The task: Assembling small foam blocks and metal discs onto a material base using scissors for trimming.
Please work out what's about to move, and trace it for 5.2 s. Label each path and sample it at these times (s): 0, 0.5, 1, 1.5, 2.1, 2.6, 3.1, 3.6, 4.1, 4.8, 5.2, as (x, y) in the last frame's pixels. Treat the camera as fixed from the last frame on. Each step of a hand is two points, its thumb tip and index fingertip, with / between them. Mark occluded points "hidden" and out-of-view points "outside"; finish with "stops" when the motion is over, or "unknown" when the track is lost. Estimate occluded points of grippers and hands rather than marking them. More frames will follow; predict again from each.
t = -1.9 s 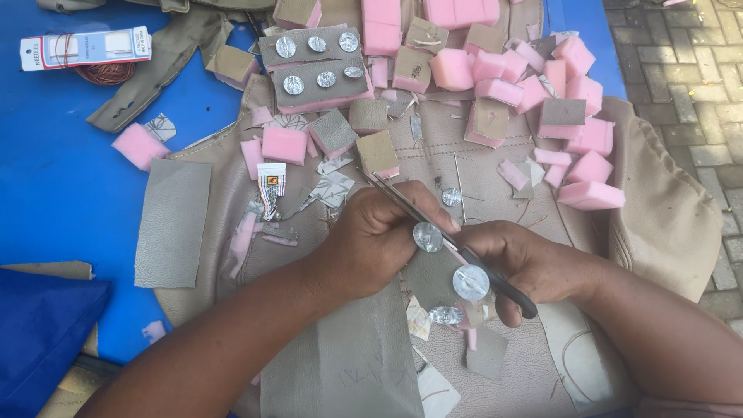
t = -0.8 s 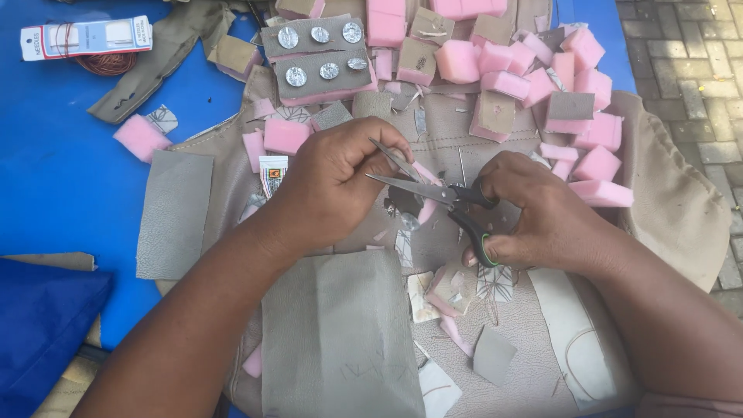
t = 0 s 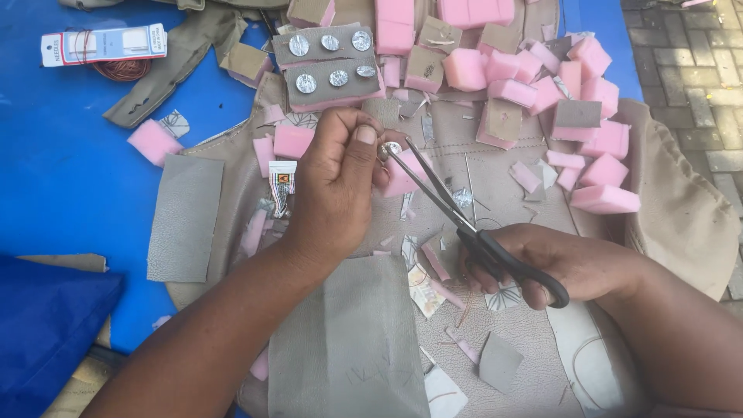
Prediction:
black and green handled scissors: (463, 225) (471, 232) (479, 216) (487, 199) (479, 152) (486, 156) stops
small grey-faced pink foam pad with metal discs: (403, 172) (427, 153) (482, 204) (459, 204) (458, 219) (455, 216) (460, 225) (458, 206) (452, 240) (446, 235) (431, 213)
left hand: (365, 127)/(378, 136) (364, 139)/(377, 143) (437, 214)/(446, 213) (441, 213)/(442, 213) (449, 201)/(440, 222) (485, 279)/(471, 303) (450, 254)/(468, 198) (444, 200)/(458, 184) (456, 230)/(454, 228) (464, 215)/(463, 218) (445, 206)/(447, 192)
right hand: (542, 293)/(500, 290) (558, 299)/(517, 288) (574, 277)/(494, 288) (565, 270)/(451, 271) (513, 204)/(533, 176) (497, 218)/(485, 215) (499, 203)/(508, 206) (511, 194)/(493, 188) (480, 226)/(474, 207) (468, 222)/(468, 220) (478, 191)/(470, 185)

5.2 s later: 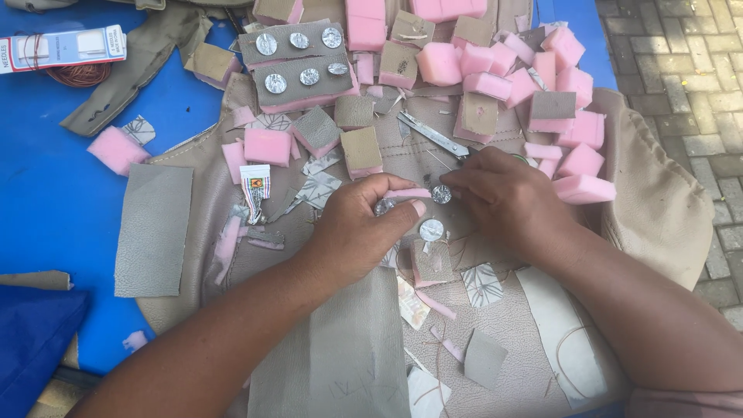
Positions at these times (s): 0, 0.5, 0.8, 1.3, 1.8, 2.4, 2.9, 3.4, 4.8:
small grey-faced pink foam pad with metal discs: (407, 212) (415, 223) (420, 229) (416, 230) (419, 226) (405, 205) (400, 201) (413, 216) (395, 185)
silver metal disc: (441, 194) (439, 219) (438, 219) (440, 222) (445, 218) (431, 195) (426, 190) (438, 211) (449, 211)
needle with copper-colored thread: (443, 165) hidden hidden hidden (451, 188) (456, 197) (451, 189) (426, 213) (431, 195)
left hand: (421, 204)/(424, 190) (425, 204)/(429, 200) (414, 187)/(418, 223) (432, 225)/(430, 215) (438, 214)/(441, 201) (429, 207)/(424, 179) (427, 200)/(418, 171) (439, 221)/(433, 195) (403, 192)/(392, 161)
right hand: (456, 187)/(447, 182) (445, 221)/(442, 216) (444, 213)/(442, 210) (441, 217)/(441, 215) (453, 222)/(458, 217) (478, 186)/(471, 187) (482, 175)/(475, 181) (459, 204)/(454, 192) (447, 214)/(445, 197)

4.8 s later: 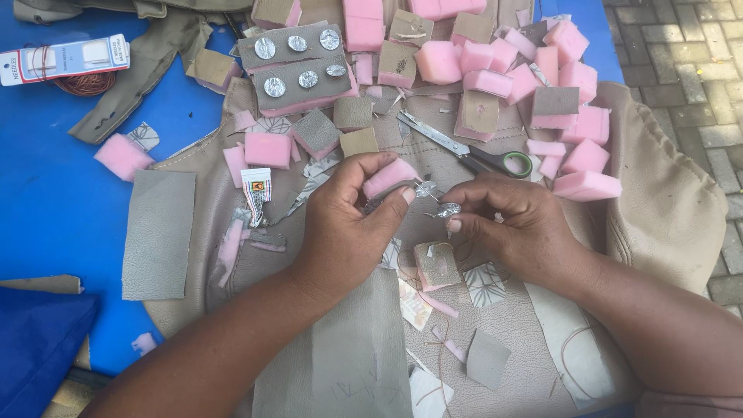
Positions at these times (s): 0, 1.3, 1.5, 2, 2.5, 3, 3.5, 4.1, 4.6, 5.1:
small grey-faced pink foam pad with metal discs: (392, 186) (424, 189) (427, 190) (413, 194) (422, 195) (422, 221) (440, 242) (417, 280) (418, 257) (408, 271)
needle with copper-colored thread: (430, 195) hidden hidden (416, 171) (430, 182) (441, 191) (474, 191) (625, 96) (454, 199) (535, 104)
left hand: (400, 193)/(389, 162) (423, 190)/(420, 191) (426, 190)/(421, 193) (417, 189)/(420, 179) (420, 191)/(425, 184) (423, 207)/(436, 202) (455, 236)/(451, 242) (409, 269)/(403, 277) (431, 237)/(429, 245) (424, 246)/(415, 260)
right hand: (446, 214)/(444, 197) (444, 220)/(445, 206) (444, 221)/(445, 205) (445, 221)/(450, 191) (442, 225)/(457, 218) (455, 191)/(445, 183) (483, 165)/(480, 174) (664, 41)/(655, 56) (456, 257)/(440, 201) (556, 98)/(550, 99)

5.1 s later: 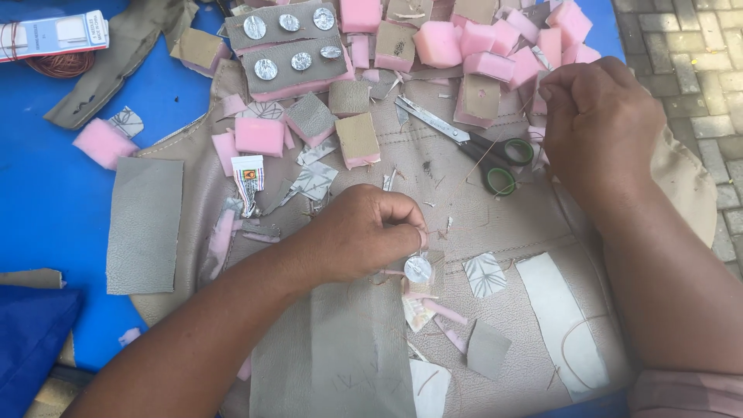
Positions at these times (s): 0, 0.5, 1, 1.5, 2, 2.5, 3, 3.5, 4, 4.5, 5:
small grey-faced pink foam pad with metal discs: (407, 264) (411, 255) (403, 263) (413, 244) (406, 245) (409, 251) (409, 235) (414, 230) (431, 224) stops
needle with copper-colored thread: (536, 91) (443, 230) (442, 219) (441, 207) (458, 178) (473, 152) (496, 160) hidden hidden hidden hidden
left hand: (423, 238)/(414, 253) (420, 233)/(423, 245) (409, 238)/(410, 253) (423, 222)/(428, 228) (422, 227)/(428, 223) (419, 241)/(429, 238) (423, 214)/(424, 211) (425, 204)/(428, 192) (434, 212)/(437, 205) (427, 211)/(430, 225) (423, 212)/(424, 227)
right hand: (558, 84)/(553, 85) (438, 225)/(431, 223) (562, 98)/(565, 118) (441, 205)/(447, 206) (506, 149)/(497, 100) (494, 133)/(492, 136) (487, 157)/(491, 140) (430, 252)/(432, 233) (454, 205)/(455, 208) (446, 213)/(439, 214) (439, 213)/(434, 210)

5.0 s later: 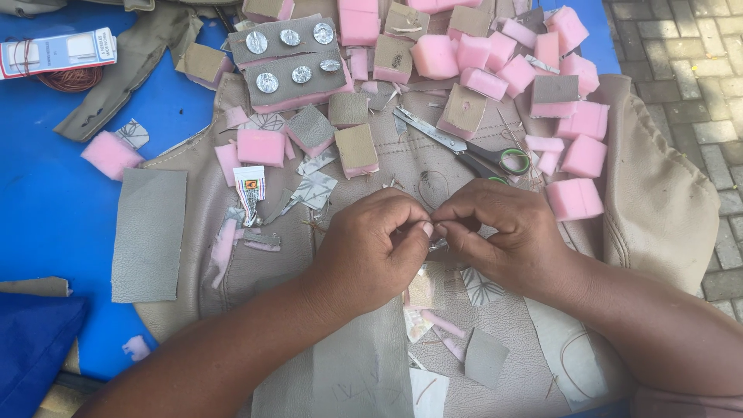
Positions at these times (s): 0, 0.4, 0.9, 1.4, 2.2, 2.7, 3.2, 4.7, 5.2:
small grey-faced pink foam pad with metal discs: (430, 236) (428, 239) (421, 224) (410, 214) (411, 219) (449, 234) (437, 241) (428, 217) (428, 226)
left hand: (420, 220)/(421, 235) (422, 230)/(420, 234) (411, 217)/(394, 224) (384, 191)/(386, 200) (413, 210)/(416, 188) (446, 238)/(453, 221) (416, 213)/(414, 217) (406, 199)/(404, 205) (414, 207)/(416, 205)
right hand: (437, 221)/(432, 218) (448, 222)/(440, 230) (446, 211)/(448, 201) (450, 198)/(442, 185) (441, 209)/(430, 192) (456, 201)/(446, 200) (466, 188)/(456, 174) (441, 205)/(436, 205) (439, 218)/(446, 217)

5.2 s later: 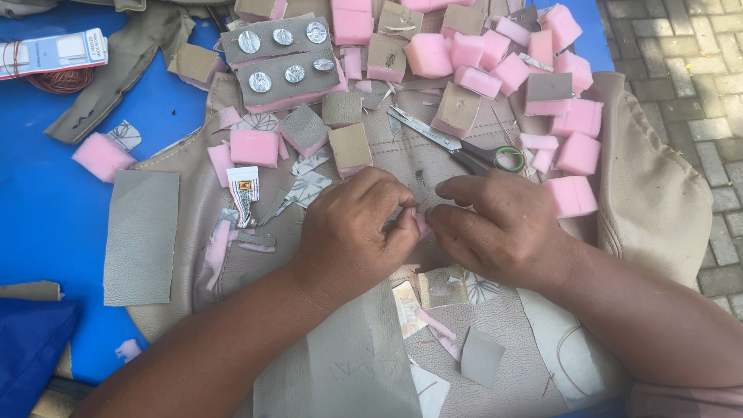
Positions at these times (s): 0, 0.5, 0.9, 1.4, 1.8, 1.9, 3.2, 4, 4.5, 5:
small grey-faced pink foam pad with metal discs: (420, 224) (418, 230) (423, 237) (422, 236) (425, 236) (425, 236) (428, 219) (416, 213) (418, 223) (384, 186)
left hand: (406, 206)/(408, 204) (408, 217)/(404, 211) (416, 223)/(417, 217) (411, 215)/(417, 209) (414, 211)/(418, 211) (414, 213)/(417, 211) (387, 199)/(387, 202) (419, 215)/(420, 178) (411, 213)/(419, 211) (363, 157)/(374, 153)
right hand: (432, 216)/(438, 215) (430, 232)/(428, 234) (430, 221)/(433, 212) (430, 213)/(422, 216) (436, 217)/(428, 215) (433, 217)/(426, 217) (461, 180)/(452, 186) (439, 204)/(435, 181) (491, 149)/(481, 129) (519, 163)/(517, 138)

